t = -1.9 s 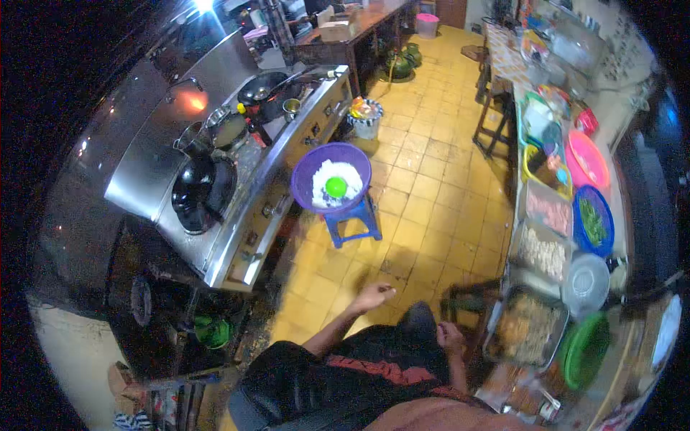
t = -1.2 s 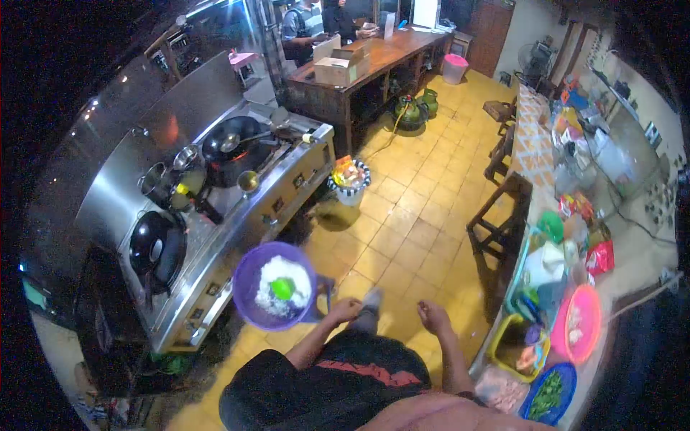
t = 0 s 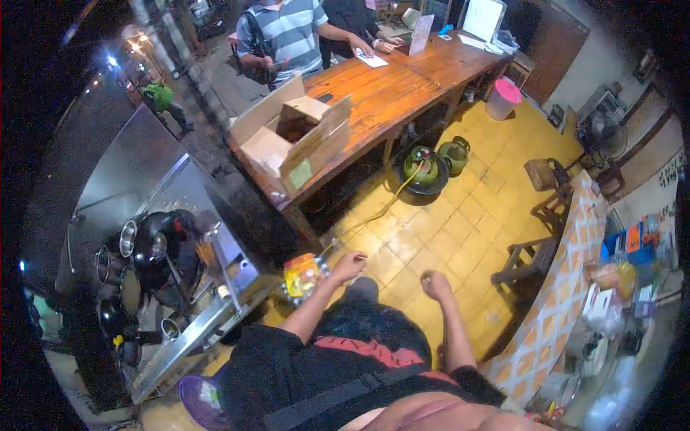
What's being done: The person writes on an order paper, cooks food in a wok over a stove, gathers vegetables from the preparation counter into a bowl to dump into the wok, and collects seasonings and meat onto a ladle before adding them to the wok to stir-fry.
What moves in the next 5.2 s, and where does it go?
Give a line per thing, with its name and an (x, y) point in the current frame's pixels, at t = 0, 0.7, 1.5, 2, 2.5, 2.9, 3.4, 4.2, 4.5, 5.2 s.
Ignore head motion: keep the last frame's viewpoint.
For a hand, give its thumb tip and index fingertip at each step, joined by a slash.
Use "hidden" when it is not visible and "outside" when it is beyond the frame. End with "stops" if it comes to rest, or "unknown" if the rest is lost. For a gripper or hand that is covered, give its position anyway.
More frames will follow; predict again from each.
white order paper: (372, 59) (372, 59) (372, 59) (372, 59) (372, 59) (372, 59) (383, 71) (400, 76) (394, 77) (402, 68)
left hand: (369, 259)/(368, 254) (401, 124)/(398, 124) (439, 100)/(437, 100) (414, 98)/(406, 99) (443, 90)/(437, 88) (432, 88)/(429, 89) (403, 81)/(400, 83) (398, 68)/(382, 64) (391, 69)/(377, 65) (400, 59)/(389, 55)
right hand: (424, 276)/(424, 275) (434, 132)/(433, 131) (397, 68)/(395, 69) (391, 64)/(386, 69) (385, 59)/(382, 66) (396, 53)/(386, 61) (394, 68)/(394, 66) (400, 59)/(390, 55) (400, 59)/(395, 58) (420, 74)/(415, 79)

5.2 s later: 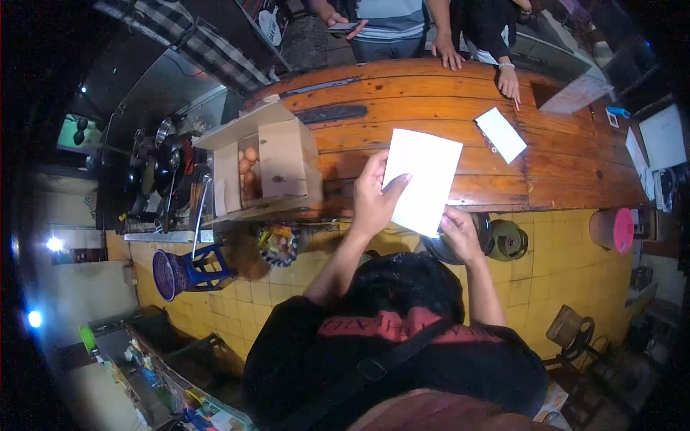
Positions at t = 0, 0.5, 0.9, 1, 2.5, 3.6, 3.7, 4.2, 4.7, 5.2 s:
white order paper: (422, 181) (452, 172) (470, 167) (471, 164) (422, 192) (399, 197) stops
thin pen: (515, 102) (515, 102) (515, 102) (515, 102) (518, 106) (452, 183) (442, 184) (433, 191) (430, 199) (428, 202)
left hand: (410, 174)/(399, 150) (443, 165)/(432, 144) (463, 163)/(453, 144) (464, 162)/(456, 144) (415, 190)/(407, 184) (385, 192)/(374, 177) (388, 193)/(376, 176) (390, 194)/(385, 179) stops
right hand: (441, 214)/(429, 212) (463, 207)/(460, 208) (479, 202)/(475, 202) (483, 198)/(480, 198) (520, 107)/(513, 107) (450, 179)/(446, 178) (437, 179)/(433, 178) (416, 186)/(417, 184) (415, 191)/(417, 190) (414, 191)/(418, 190)

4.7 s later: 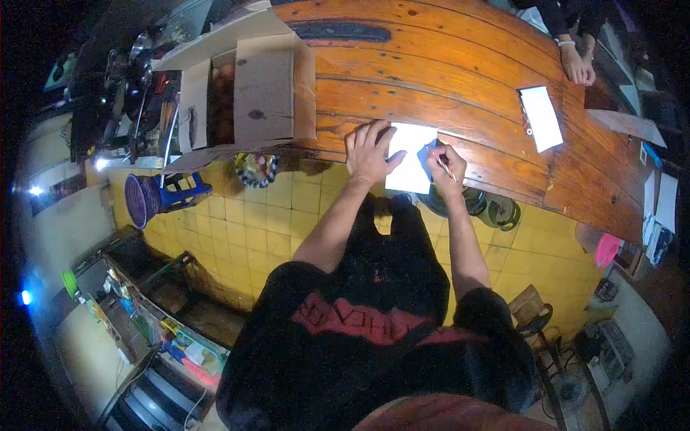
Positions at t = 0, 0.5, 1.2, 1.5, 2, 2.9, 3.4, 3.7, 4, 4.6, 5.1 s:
white order paper: (411, 157) (411, 148) (414, 149) (414, 150) (414, 150) (417, 181) (358, 197) (309, 196) (287, 192) (283, 203) (309, 154)
thin pen: (446, 168) (443, 166) (444, 166) (447, 168) (447, 165) (477, 129) (464, 161) (464, 161) (464, 161) (464, 161) (495, 149)
left hand: (402, 150)/(395, 127) (404, 149)/(395, 126) (404, 149)/(396, 126) (404, 149)/(396, 126) (404, 150)/(395, 126) (403, 139)/(396, 129) (345, 158)/(328, 147) (312, 178)/(291, 165) (239, 209)/(225, 201) (236, 167)/(220, 147) (316, 180)/(320, 165)
right hand: (430, 152)/(434, 152) (430, 152)/(435, 153) (431, 152)/(434, 152) (431, 152)/(435, 152) (432, 151)/(436, 151) (457, 128)/(470, 138) (383, 158)/(390, 136) (355, 150)/(359, 139) (339, 151)/(346, 139) (382, 151)/(389, 147) (490, 150)/(491, 147)

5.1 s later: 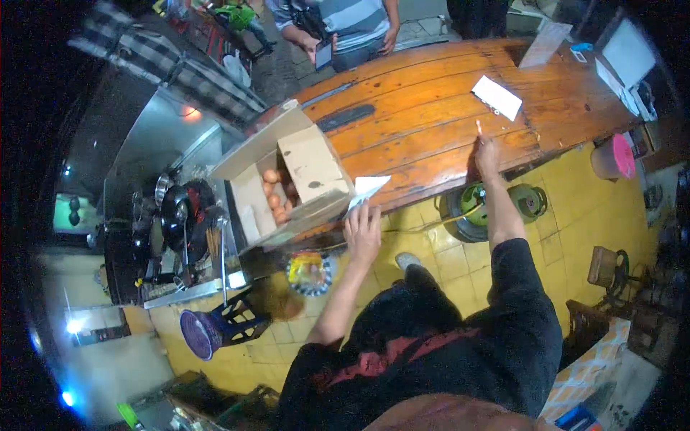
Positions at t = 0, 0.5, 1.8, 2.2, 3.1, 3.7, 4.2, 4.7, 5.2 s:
white order paper: (367, 191) (372, 196) (373, 198) (372, 197) (369, 204) (375, 212) stops
thin pen: (479, 131) (464, 116) (479, 102) (481, 105) hidden hidden hidden hidden hidden
long metal ladle: (185, 237) (185, 237) (185, 237) (185, 237) (185, 237) (185, 237) (180, 229) (167, 198) (159, 210)
left hand: (377, 219)/(376, 205) (373, 223)/(373, 201) (391, 215)/(384, 197) (400, 216)/(380, 193) (369, 245)/(359, 223) (255, 364)/(250, 362) (262, 366)/(263, 366) (232, 341)/(234, 339) (212, 328)/(214, 327)
right hand: (479, 139)/(479, 138) (468, 124)/(465, 126) (467, 116)/(482, 106) (419, 152)/(419, 142) (365, 201)/(367, 183) (219, 311)/(210, 300) (176, 269)/(177, 268) (155, 226)/(157, 225) (146, 242)/(146, 240)

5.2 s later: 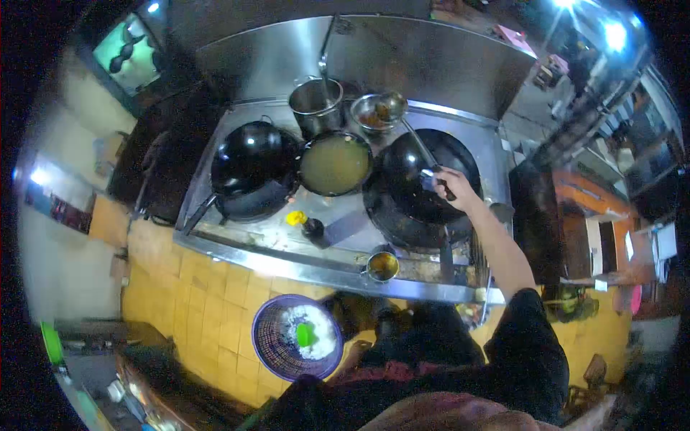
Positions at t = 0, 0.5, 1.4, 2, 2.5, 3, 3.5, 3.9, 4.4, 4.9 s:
long metal ladle: (414, 138) (461, 176) (449, 216) stops
metal spoon: hidden hidden hidden hidden outside outside outside outside outside (395, 404)
left hand: (342, 338)/(344, 337) (322, 348)/(325, 349) (388, 391)/(386, 391) outside outside outside outside outside outside outside
right hand: (436, 171)/(437, 170) (471, 241)/(476, 221) (426, 305)/(425, 304) (401, 366)/(403, 361) outside outside outside outside outside (414, 393)/(405, 385)

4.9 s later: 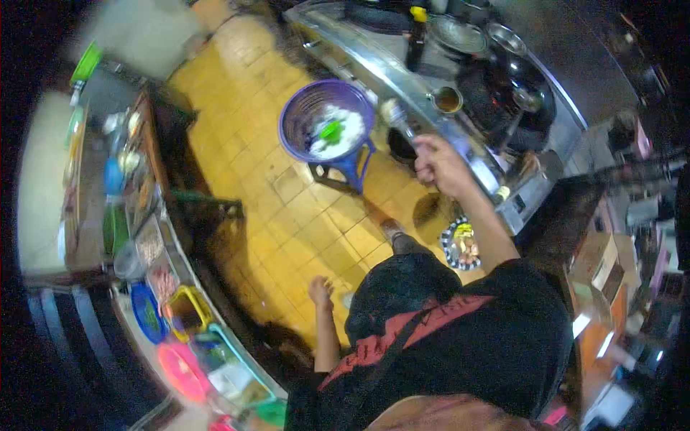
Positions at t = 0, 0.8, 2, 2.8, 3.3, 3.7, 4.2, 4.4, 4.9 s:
handful of pink meat pieces: hidden hidden hidden (168, 276) (233, 202) (518, 96) (508, 87) (508, 87) hidden
left hand: (320, 274)/(320, 272) (315, 249)/(317, 246) (321, 385)/(322, 381) (295, 349)/(297, 346) (278, 306)/(281, 310) (306, 264)/(308, 269) (330, 182)/(331, 183) (340, 184)/(340, 189) (358, 165)/(361, 166)
right hand: (420, 149)/(415, 142) (363, 160)/(364, 158) (175, 286)/(160, 281) (162, 286)/(159, 284) (215, 204)/(215, 203) (521, 82)/(521, 80) (499, 143)/(504, 147) (516, 136)/(514, 138) (512, 133)/(518, 127)

